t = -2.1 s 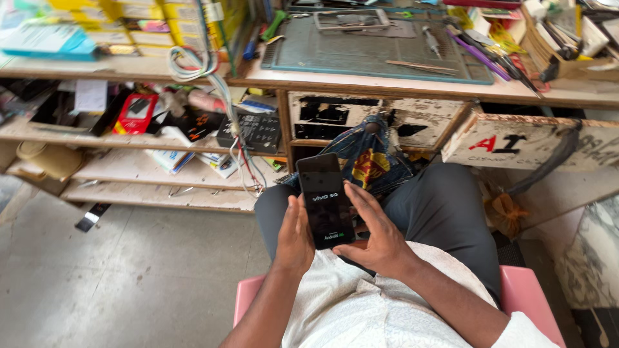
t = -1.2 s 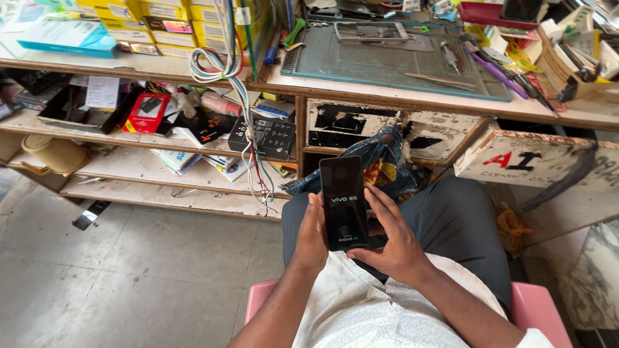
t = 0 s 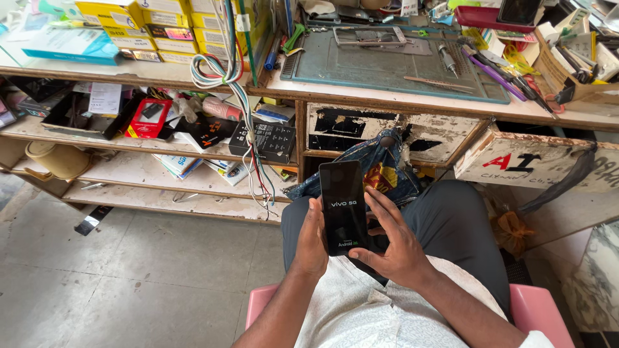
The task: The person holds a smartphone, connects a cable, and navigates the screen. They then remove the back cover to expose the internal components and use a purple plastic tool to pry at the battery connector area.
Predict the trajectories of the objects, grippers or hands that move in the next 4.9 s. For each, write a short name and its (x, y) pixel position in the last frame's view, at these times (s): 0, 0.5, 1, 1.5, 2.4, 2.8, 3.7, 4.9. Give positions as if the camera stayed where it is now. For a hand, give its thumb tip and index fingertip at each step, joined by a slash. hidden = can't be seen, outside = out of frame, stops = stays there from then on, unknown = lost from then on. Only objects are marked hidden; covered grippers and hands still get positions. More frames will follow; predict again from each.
right hand: (352, 253)/(368, 194) (349, 259)/(366, 194) (348, 265)/(366, 193) (347, 261)/(366, 194) (349, 259)/(367, 194) (349, 260)/(368, 193) stops

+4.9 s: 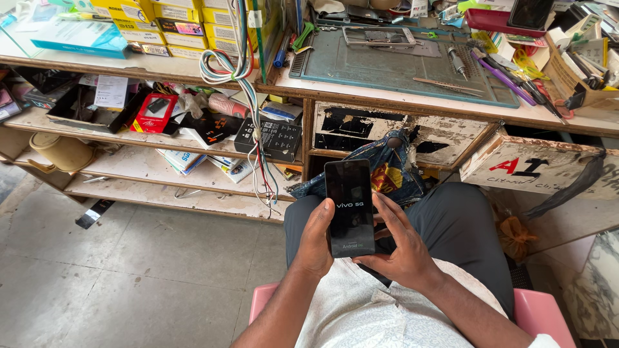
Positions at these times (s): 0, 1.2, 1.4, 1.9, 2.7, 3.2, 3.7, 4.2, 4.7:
black Vivo smartphone: (350, 208) (349, 208) (351, 208) (351, 206) (199, 174) (199, 180) (194, 187) (195, 187) (210, 191)
blue charging cable: (271, 179) (271, 179) (271, 179) (271, 179) (271, 179) (269, 185) (288, 186) (318, 197) (302, 201)
left hand: (326, 199)/(352, 194) (321, 197)/(355, 197) (323, 198)/(360, 197) (326, 198)/(361, 193) (167, 183)/(197, 156) (165, 190)/(192, 163) (161, 196)/(186, 171) (157, 199)/(190, 173) (169, 193)/(207, 177)
right hand: (354, 263)/(375, 195) (353, 263)/(375, 197) (354, 261)/(376, 195) (353, 260)/(374, 194) (281, 187)/(281, 171) (271, 203)/(276, 200) (280, 210)/(286, 206) (324, 219)/(327, 201) (334, 243)/(322, 245)

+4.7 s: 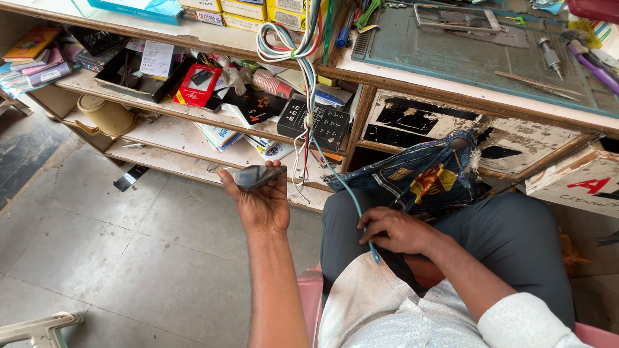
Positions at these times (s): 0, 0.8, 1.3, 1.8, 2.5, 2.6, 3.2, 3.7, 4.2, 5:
black Vivo smartphone: (256, 176) (267, 174) (267, 171) (263, 168) (267, 163) (271, 162) (282, 161) (311, 162) (319, 167) (325, 167)
blue charging cable: (353, 197) (345, 165) (338, 169) (340, 171) (337, 180) (338, 180) (342, 220) (334, 235) (338, 234) (343, 235)
left hand: (217, 175)/(253, 160) (239, 169)/(265, 161) (252, 173)/(271, 157) (262, 175)/(257, 141) (281, 178)/(273, 134) (281, 178)/(275, 133) (253, 187)/(296, 133) (272, 165)/(325, 141) (276, 159)/(336, 153) (267, 163)/(341, 156)
right hand: (377, 243)/(364, 244) (336, 199)/(337, 184) (326, 198)/(333, 194) (328, 202)/(334, 201) (328, 205)/(331, 204) (328, 208)/(330, 207) (375, 216)/(373, 217) (401, 247)/(396, 247) (399, 249)/(389, 248) (398, 252)/(390, 247)

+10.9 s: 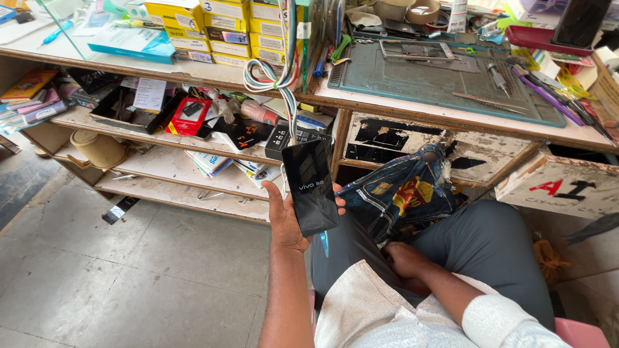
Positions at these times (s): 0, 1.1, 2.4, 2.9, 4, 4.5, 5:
black Vivo smartphone: (310, 188) (321, 191) (311, 190) (291, 188) (314, 190) stops
blue charging cable: (325, 245) (322, 250) (319, 249) (307, 247) (317, 250) stops
left hand: (262, 183)/(327, 178) (272, 181)/(325, 178) (265, 182)/(314, 176) (240, 196)/(299, 182) (269, 182)/(315, 178) (273, 181)/(300, 168) (271, 181)/(319, 175)
right hand: (388, 261)/(381, 254) (332, 227)/(326, 205) (330, 239)/(326, 202) (326, 244)/(327, 208) (333, 245)/(328, 210) (336, 241)/(332, 206) (334, 242)/(332, 204)

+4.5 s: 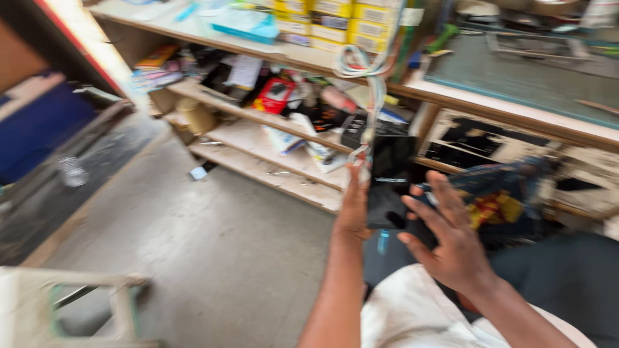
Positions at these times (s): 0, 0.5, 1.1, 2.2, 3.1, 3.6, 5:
left hand: (347, 165)/(375, 157) (346, 163)/(395, 166) (348, 165)/(395, 169) stops

